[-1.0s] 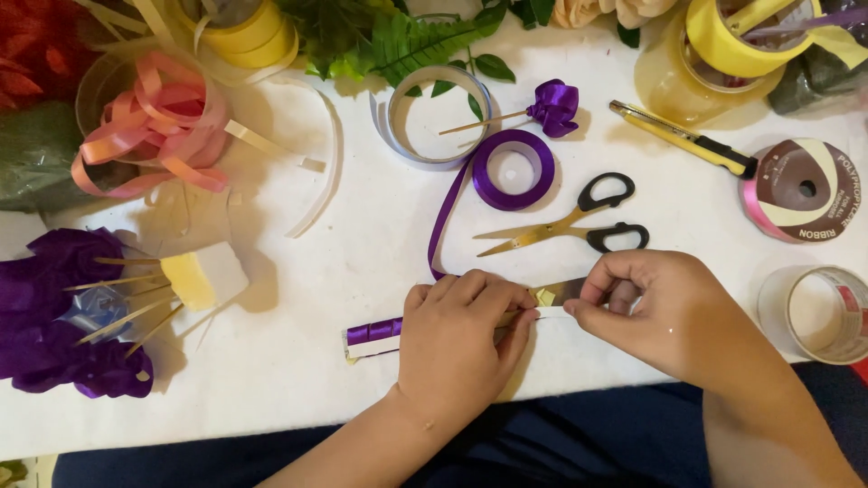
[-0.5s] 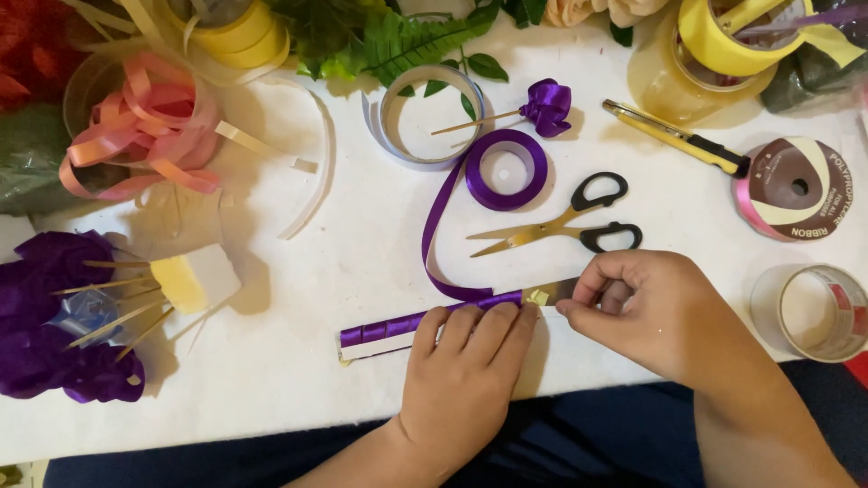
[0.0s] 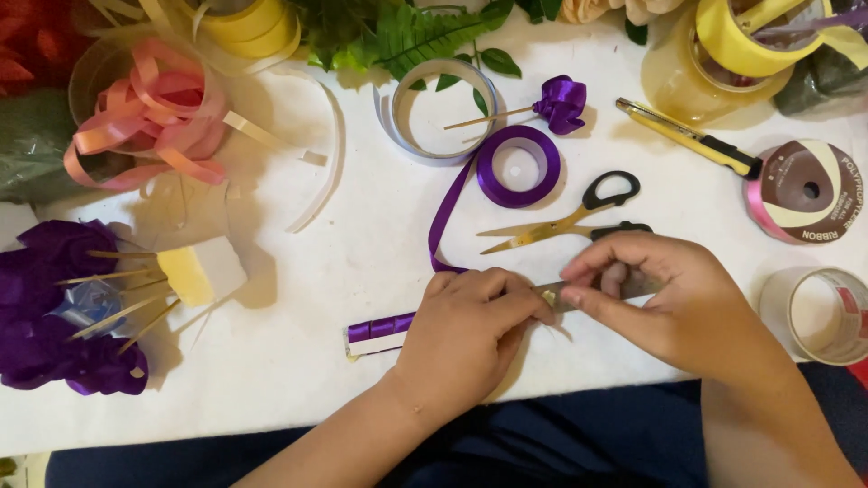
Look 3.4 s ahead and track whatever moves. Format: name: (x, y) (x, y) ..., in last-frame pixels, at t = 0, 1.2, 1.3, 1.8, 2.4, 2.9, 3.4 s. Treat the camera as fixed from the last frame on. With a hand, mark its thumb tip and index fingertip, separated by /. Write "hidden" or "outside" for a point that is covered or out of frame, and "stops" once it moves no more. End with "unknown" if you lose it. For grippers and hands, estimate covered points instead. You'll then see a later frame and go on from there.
black-handled scissors: (567, 225) (567, 225) (567, 225) (567, 225) (567, 225) (577, 229) (768, 322)
small piece of yellow tape: (549, 296) (601, 266) (664, 249) (798, 244) (809, 257) (824, 276) (824, 276)
right hand: (564, 301)/(564, 288) (621, 267)/(612, 265) (696, 240)/(684, 237) (812, 244)/(815, 244) (765, 245)/(798, 229) (632, 251)/(616, 202) (695, 377)/(717, 354)

